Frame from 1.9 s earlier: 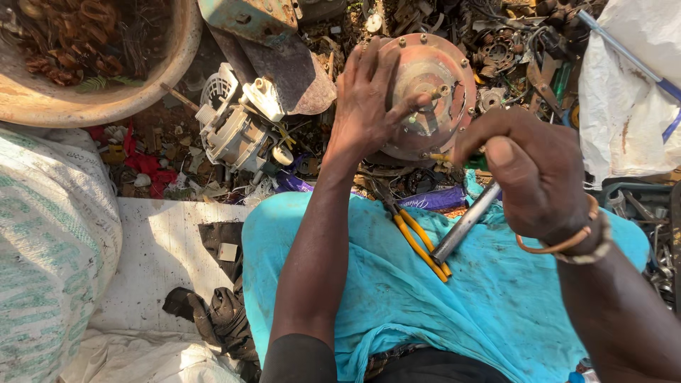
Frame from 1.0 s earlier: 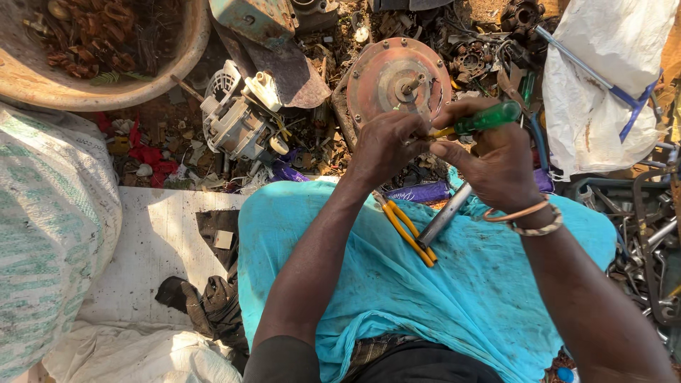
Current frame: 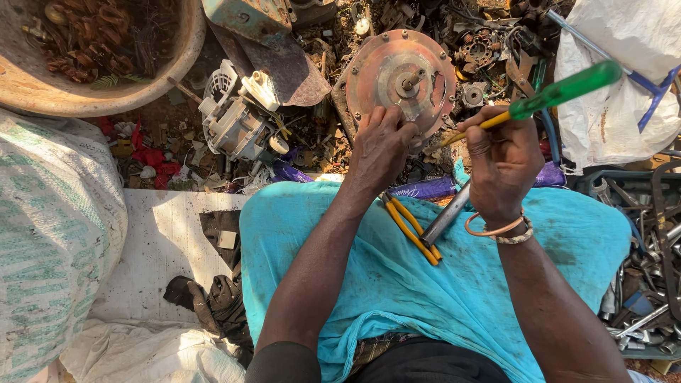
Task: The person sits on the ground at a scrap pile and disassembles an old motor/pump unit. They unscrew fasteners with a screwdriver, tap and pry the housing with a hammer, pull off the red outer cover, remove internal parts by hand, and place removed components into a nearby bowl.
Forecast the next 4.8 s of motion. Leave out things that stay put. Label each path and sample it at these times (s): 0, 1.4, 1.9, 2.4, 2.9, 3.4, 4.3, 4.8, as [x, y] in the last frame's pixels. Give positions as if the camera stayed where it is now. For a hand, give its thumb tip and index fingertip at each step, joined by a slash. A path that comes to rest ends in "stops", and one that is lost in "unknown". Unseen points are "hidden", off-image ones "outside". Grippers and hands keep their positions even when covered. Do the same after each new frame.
green-handled screwdriver with yellow shaft: [521, 110] [434, 104] [470, 134] [472, 143] [458, 124] [477, 127] [529, 158] [501, 157]
left hand: [418, 142]/[412, 136] [392, 131]/[397, 121] [419, 152]/[424, 141] [418, 152]/[420, 143] [397, 153]/[414, 105] [408, 157]/[421, 141] [418, 151]/[408, 145] [396, 118]/[388, 134]
right hand: [475, 129]/[484, 118] [400, 115]/[409, 102] [436, 140]/[448, 128] [418, 151]/[434, 139] [429, 138]/[436, 122] [442, 139]/[445, 119] [489, 166]/[496, 157] [488, 162]/[478, 163]

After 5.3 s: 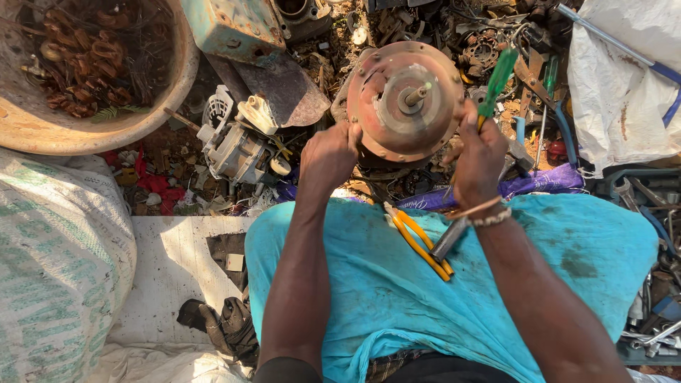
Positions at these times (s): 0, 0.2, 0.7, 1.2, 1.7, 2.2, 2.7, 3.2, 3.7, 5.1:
green-handled screwdriver with yellow shaft: [486, 109] [570, 50] [455, 132] [431, 144] [445, 158] [429, 178] [440, 165] [578, 149] [575, 158] [570, 155]
left hand: [363, 124]/[354, 139] [388, 154]/[375, 169] [400, 159]/[406, 145] [401, 161]/[406, 149] [392, 177]/[403, 154] [394, 168]/[403, 159] [393, 169]/[403, 155] [404, 166]/[390, 153] [405, 161]/[396, 148] outside
right hand: [469, 113]/[457, 110] [548, 46]/[544, 39] [429, 141]/[437, 128] [465, 189]/[456, 115] [449, 176]/[483, 150] [419, 198]/[425, 156] [413, 173]/[416, 163] [538, 170]/[548, 153] [556, 173]/[562, 159] [542, 163]/[547, 154]

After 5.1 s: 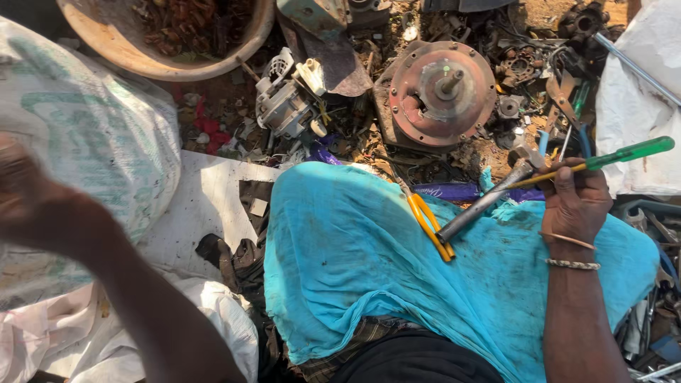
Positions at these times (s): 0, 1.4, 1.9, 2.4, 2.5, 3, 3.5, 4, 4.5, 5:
green-handled screwdriver with yellow shaft: [591, 164] [528, 123] [534, 136] [572, 127] [505, 132] [466, 136] [468, 136] [470, 138] [507, 129] [537, 107]
left hand: [8, 147]/[16, 145] [409, 115]/[394, 108] [408, 111]/[388, 107] [409, 111]/[389, 108] [410, 113]/[395, 105] [410, 112]/[391, 109] [411, 113]/[397, 107] [409, 114]/[398, 106] [400, 97]/[389, 104] [394, 98]/[386, 100]
right hand: [563, 168]/[569, 161] [489, 128]/[505, 111] [477, 142]/[497, 131] [510, 125]/[524, 124] [476, 137]/[492, 143] [459, 144]/[466, 138] [460, 144]/[468, 138] [451, 149]/[477, 140] [486, 130]/[493, 129] [519, 108]/[529, 105]

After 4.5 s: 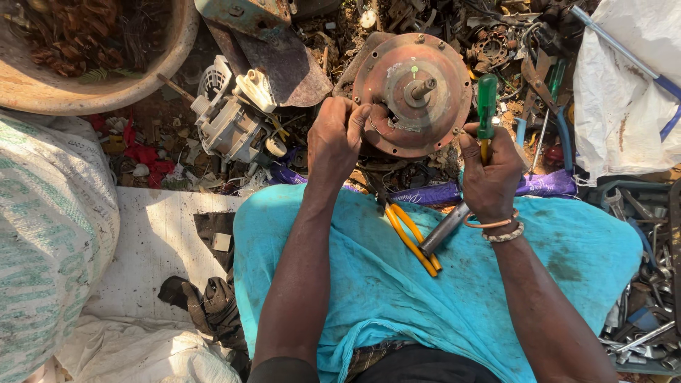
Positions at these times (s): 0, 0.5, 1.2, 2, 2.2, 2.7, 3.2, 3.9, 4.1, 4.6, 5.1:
green-handled screwdriver with yellow shaft: [485, 131] [523, 119] [554, 122] [563, 122] [562, 121] [559, 117] [537, 118] [545, 107] [547, 134] [468, 131] [466, 132]
left hand: [364, 105]/[353, 112] [357, 106]/[349, 108] [366, 100]/[359, 94] [359, 103]/[356, 95] [361, 101]/[353, 98] [362, 102]/[359, 94] [364, 102]/[354, 98] [366, 100]/[348, 100] [365, 98]/[356, 95] stops
right hand: [462, 134]/[470, 130] [502, 121]/[513, 114] [525, 115]/[570, 111] [535, 116]/[579, 113] [535, 116]/[582, 114] [526, 112]/[568, 108] [487, 118]/[510, 103] [497, 118]/[512, 105] [488, 120]/[500, 119] [448, 137]/[461, 127] [446, 136]/[462, 128]

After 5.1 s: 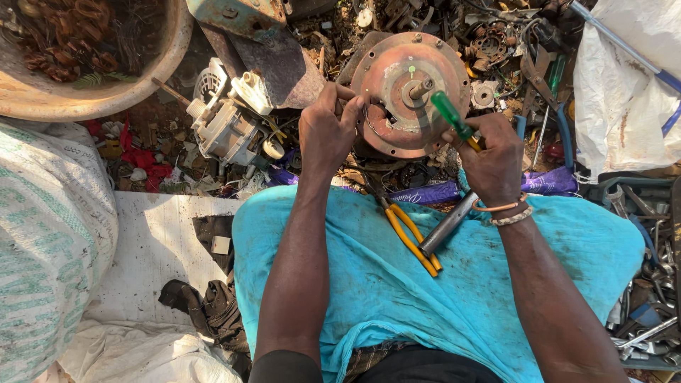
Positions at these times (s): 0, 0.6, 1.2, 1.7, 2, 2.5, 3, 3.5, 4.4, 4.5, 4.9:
green-handled screwdriver with yellow shaft: [465, 132] [469, 133] [469, 132] [494, 167] [492, 188] [477, 197] [460, 224] [536, 198] [554, 145] [555, 118] [543, 100]
round rusty red motor housing: [411, 95] [410, 95] [410, 95] [410, 96] [409, 97] [410, 98] [410, 98] [410, 98] [391, 92] [396, 94] [397, 95]
left hand: [362, 98]/[353, 97] [367, 101]/[353, 100] [367, 96]/[354, 100] [363, 94]/[346, 91] [361, 89]/[348, 94] [344, 129]/[355, 144] outside/[1, 327] [110, 174]/[87, 168] [424, 131]/[411, 64] [420, 137]/[416, 74] [425, 120]/[418, 76]
right hand: [445, 136]/[461, 128] [447, 141]/[459, 126] [449, 130]/[458, 126] [472, 165]/[468, 160] [473, 189]/[468, 182] [447, 193]/[451, 184] [435, 220]/[432, 211] [540, 193]/[516, 192] [551, 146]/[643, 124] [552, 116]/[646, 94] [540, 100]/[628, 75]

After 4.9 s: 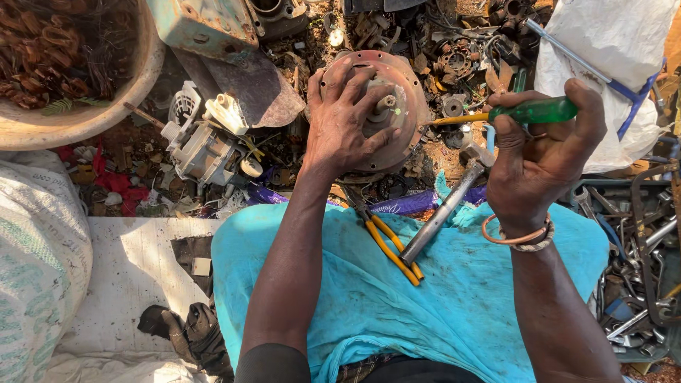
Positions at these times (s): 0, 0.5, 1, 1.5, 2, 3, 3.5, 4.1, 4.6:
green-handled screwdriver with yellow shaft: [498, 115] [507, 119] [508, 120] [504, 125] [501, 97] [485, 112] [467, 119] [431, 127] [433, 124]
left hand: [397, 134]/[387, 93] [384, 125]/[372, 106] [399, 158]/[415, 132] [406, 153]/[412, 138] [409, 155]/[414, 132] [410, 154]/[408, 146] [410, 158]/[410, 145] [413, 153]/[406, 148] [415, 155]/[406, 152]
right hand: [496, 114]/[568, 92] [510, 116]/[575, 94] [513, 122]/[575, 99] [445, 118]/[462, 106] [458, 120]/[469, 96] [435, 130]/[450, 115] [436, 124]/[445, 127] [419, 138]/[420, 125] [419, 138]/[420, 125]

